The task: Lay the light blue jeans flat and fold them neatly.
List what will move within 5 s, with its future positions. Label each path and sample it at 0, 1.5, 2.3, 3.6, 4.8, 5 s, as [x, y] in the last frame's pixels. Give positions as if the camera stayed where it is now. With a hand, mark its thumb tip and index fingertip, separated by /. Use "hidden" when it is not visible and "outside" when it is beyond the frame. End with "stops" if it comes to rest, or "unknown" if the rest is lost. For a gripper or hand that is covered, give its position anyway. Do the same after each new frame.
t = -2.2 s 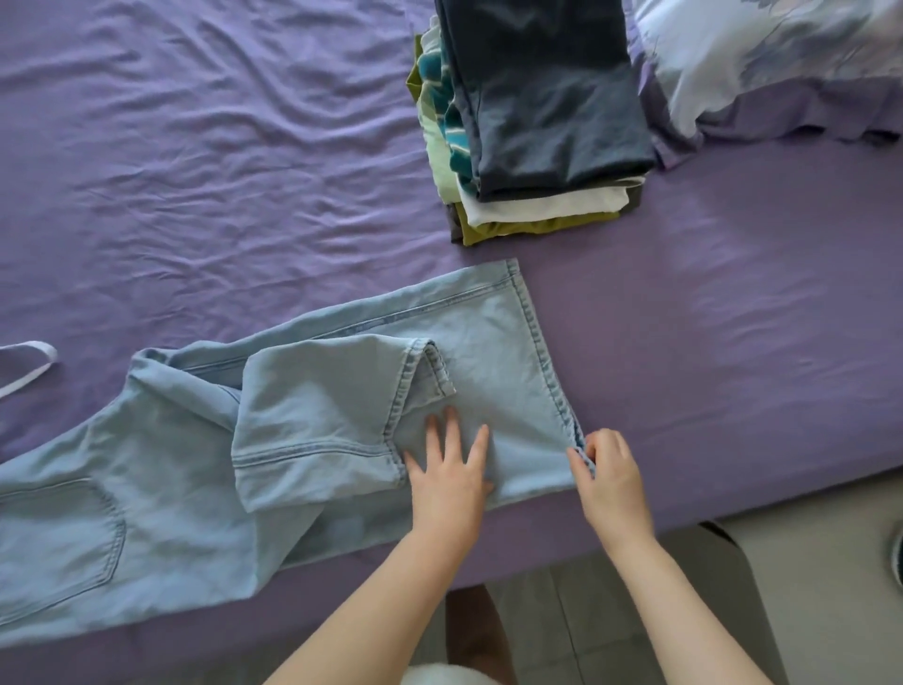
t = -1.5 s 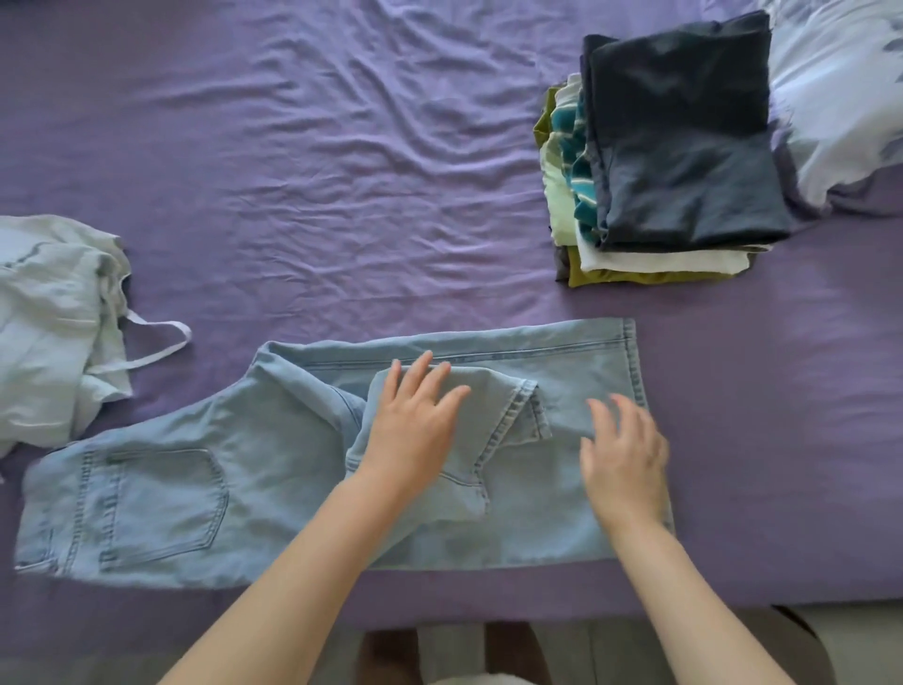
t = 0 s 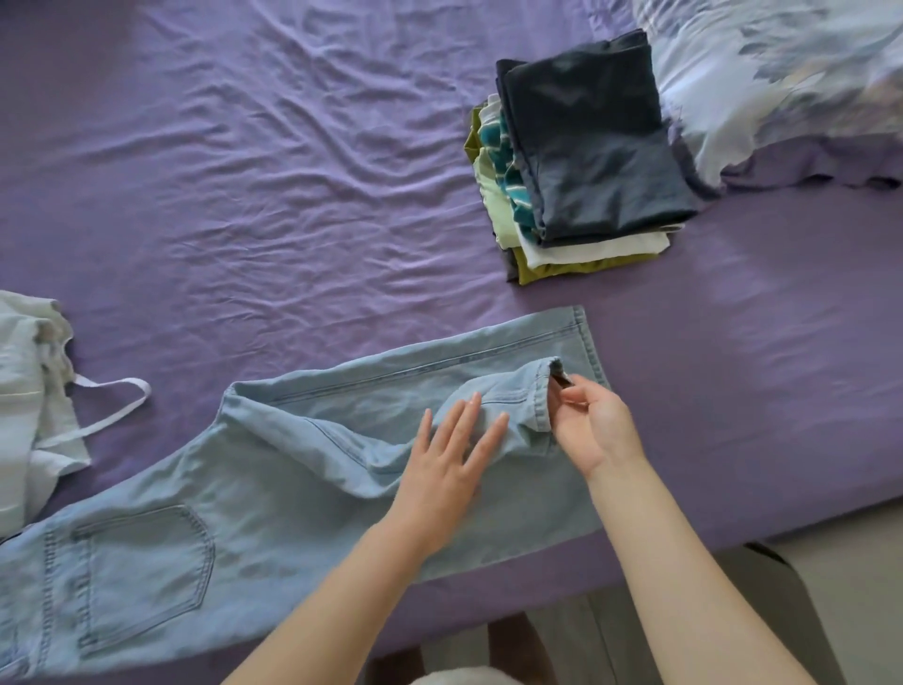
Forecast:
light blue jeans: [310, 501] [451, 476] [339, 483] [322, 488] [381, 459] [381, 459]
left hand: [472, 500]/[498, 409] [565, 305]/[554, 317] [391, 409]/[391, 382] [254, 365]/[241, 373] [204, 606]/[168, 555] [112, 606]/[81, 567]
right hand: [556, 396]/[552, 370] [627, 474]/[640, 456] [525, 392]/[515, 352] [354, 474]/[344, 417] [255, 614]/[210, 580] [230, 628]/[231, 578]

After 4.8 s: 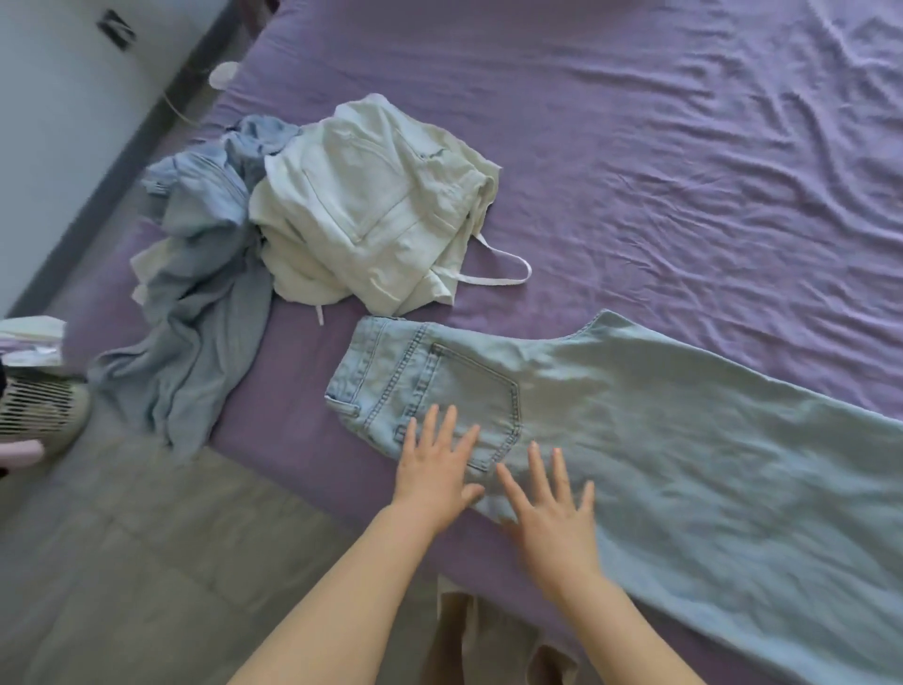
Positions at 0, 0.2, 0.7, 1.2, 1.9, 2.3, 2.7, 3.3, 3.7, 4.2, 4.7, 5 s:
light blue jeans: [691, 487] [691, 487] [638, 464] [640, 468] [754, 511] [758, 520] [772, 525] [881, 569] outside [871, 572] [870, 574] outside
left hand: [481, 480]/[475, 418] [434, 425]/[423, 378] [382, 373]/[364, 363] [396, 340]/[415, 345] [717, 498]/[688, 458] [610, 467]/[590, 413] [593, 465]/[539, 389] [709, 396]/[743, 422] outside [902, 601]/[863, 499] [864, 538]/[829, 531] outside
right hand: [516, 521]/[499, 463] [494, 515]/[501, 473] [425, 420]/[471, 384] [407, 379]/[449, 347] [725, 543]/[770, 503] [728, 534]/[781, 489] [639, 492]/[684, 441] [704, 462]/[767, 407] outside outside outside outside

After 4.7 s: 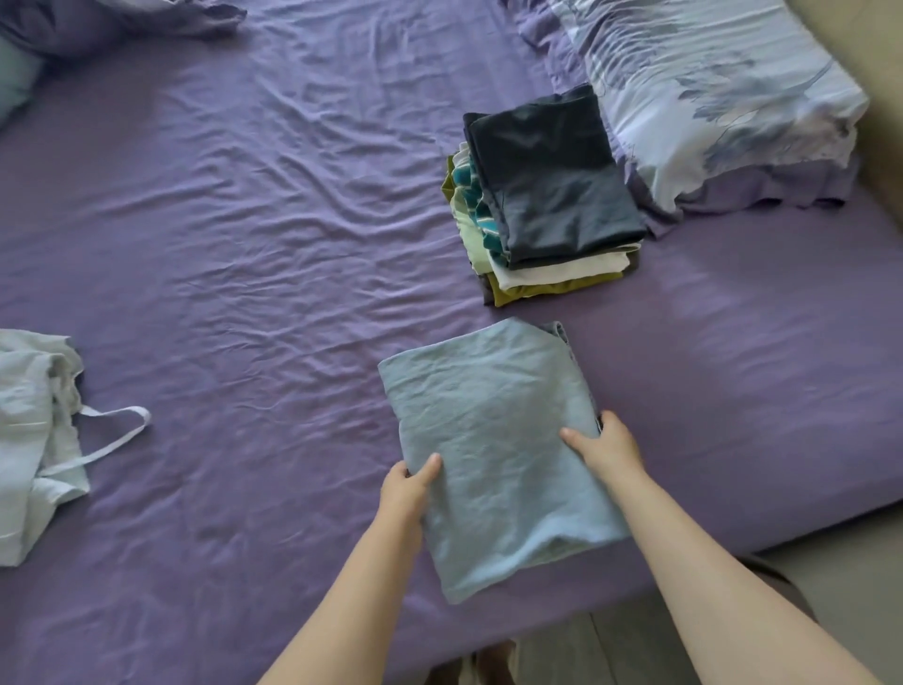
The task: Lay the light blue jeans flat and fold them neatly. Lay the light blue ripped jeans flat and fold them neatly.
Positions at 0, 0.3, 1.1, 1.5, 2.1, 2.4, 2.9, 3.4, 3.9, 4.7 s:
light blue jeans: [501, 452] [534, 452] [798, 356] [788, 331] [798, 325] [798, 325] [798, 325] [798, 325] hidden hidden
left hand: [438, 454]/[435, 458] [467, 458]/[464, 458] [768, 367]/[747, 329] [770, 348]/[738, 303] [794, 422]/[767, 337] [769, 390]/[738, 350] [596, 448]/[561, 446] outside outside outside
right hand: [561, 429]/[583, 425] [607, 428]/[629, 415] [900, 330]/outside [893, 301]/outside [794, 380]/[823, 328] [799, 385]/[823, 345] [638, 419]/[643, 394] outside outside outside

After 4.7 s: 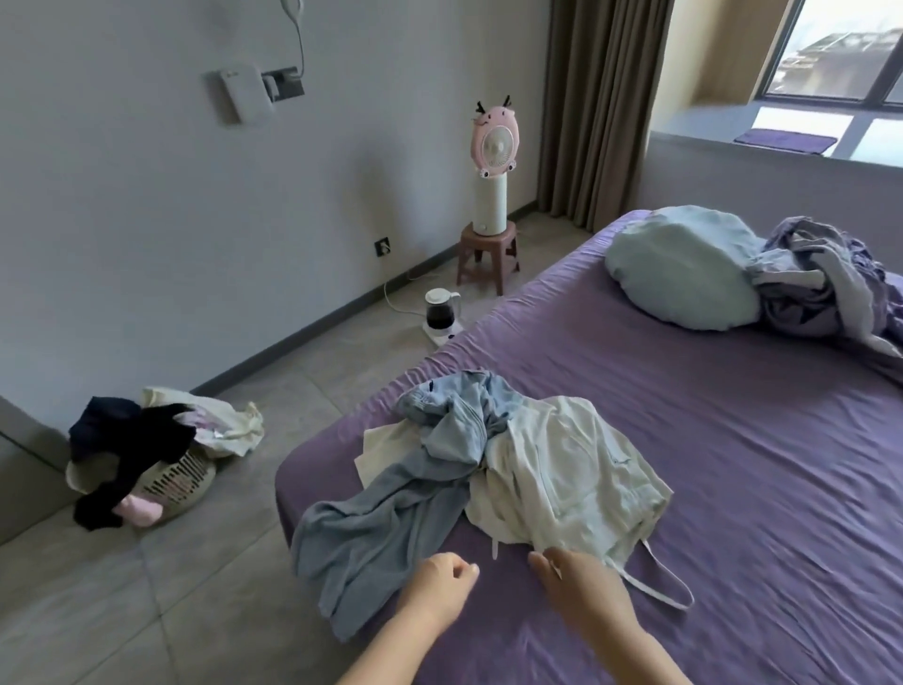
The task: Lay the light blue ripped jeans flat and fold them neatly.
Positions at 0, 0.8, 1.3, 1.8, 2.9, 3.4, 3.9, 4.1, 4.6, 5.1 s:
light blue ripped jeans: [416, 487] [448, 467] [446, 444] [446, 423] [400, 521] outside outside hidden hidden outside
left hand: [475, 561]/[470, 576] [422, 397]/[391, 397] [416, 386]/[416, 382] [471, 360]/[492, 307] [401, 218]/[404, 175] [773, 250]/[674, 208] unknown
right hand: [530, 550]/[548, 574] [452, 410]/[465, 393] [446, 418]/[444, 406] [510, 314]/[529, 297] [662, 425]/[665, 421] unknown

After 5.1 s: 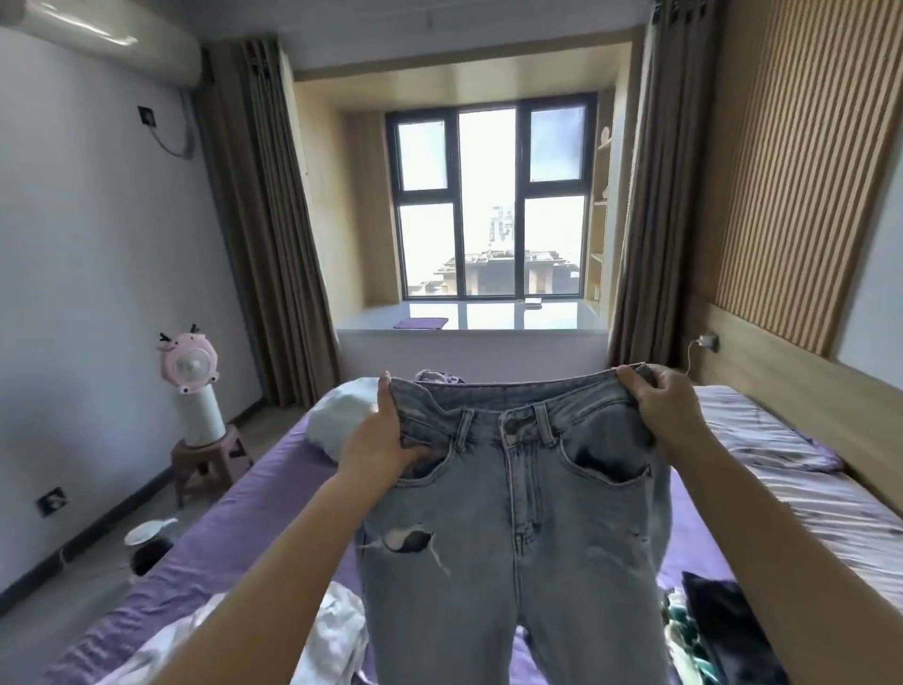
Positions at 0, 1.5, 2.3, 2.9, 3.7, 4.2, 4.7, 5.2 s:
light blue ripped jeans: [519, 565] [497, 538] [456, 578] [474, 506] [448, 563] [438, 627] outside [385, 652]
left hand: [437, 449]/[389, 369] [466, 403]/[465, 402] [490, 425]/[486, 430] [447, 337]/[456, 335] [466, 454]/[439, 430] [377, 523]/[357, 448] [454, 617]/[425, 570] [372, 568]/[343, 521]
right hand: [616, 365]/[616, 385] [530, 413]/[540, 407] [465, 474]/[472, 429] [507, 419]/[526, 399] [463, 548]/[470, 521] [444, 558]/[444, 528] [466, 612]/[466, 588] [427, 608]/[433, 592]

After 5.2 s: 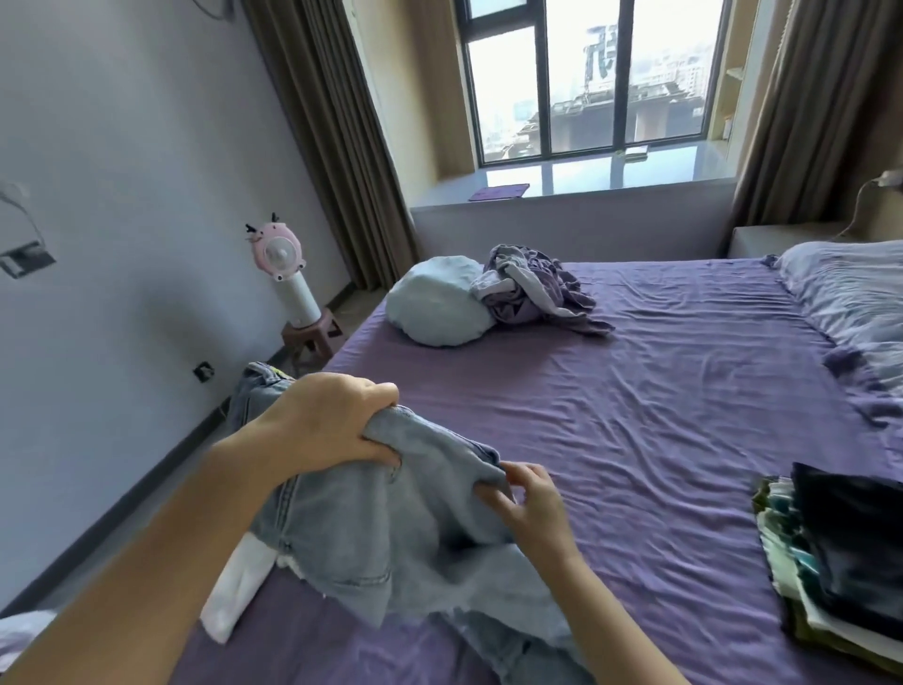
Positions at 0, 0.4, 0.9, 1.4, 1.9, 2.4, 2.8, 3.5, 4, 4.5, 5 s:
light blue ripped jeans: [430, 530] [418, 525] [456, 513] [496, 421] [570, 311] [698, 336] [768, 364] [511, 670] [442, 625] [446, 652] [506, 683]
left hand: [408, 457]/[377, 409] [369, 455]/[336, 413] [372, 465]/[334, 430] [429, 289]/[363, 279] [488, 63]/[378, 39] [751, 62]/outside outside [416, 611]/[378, 600] [364, 613]/[334, 601] [378, 613]/[365, 590] [491, 655]/[496, 607]
right hand: [479, 490]/[487, 476] [468, 491]/[491, 498] [513, 416]/[538, 412] [605, 279]/[600, 260] [765, 54]/[769, 33] outside outside [478, 637]/[499, 573] [451, 602]/[462, 598] [458, 570]/[472, 573] [509, 615]/[515, 593]

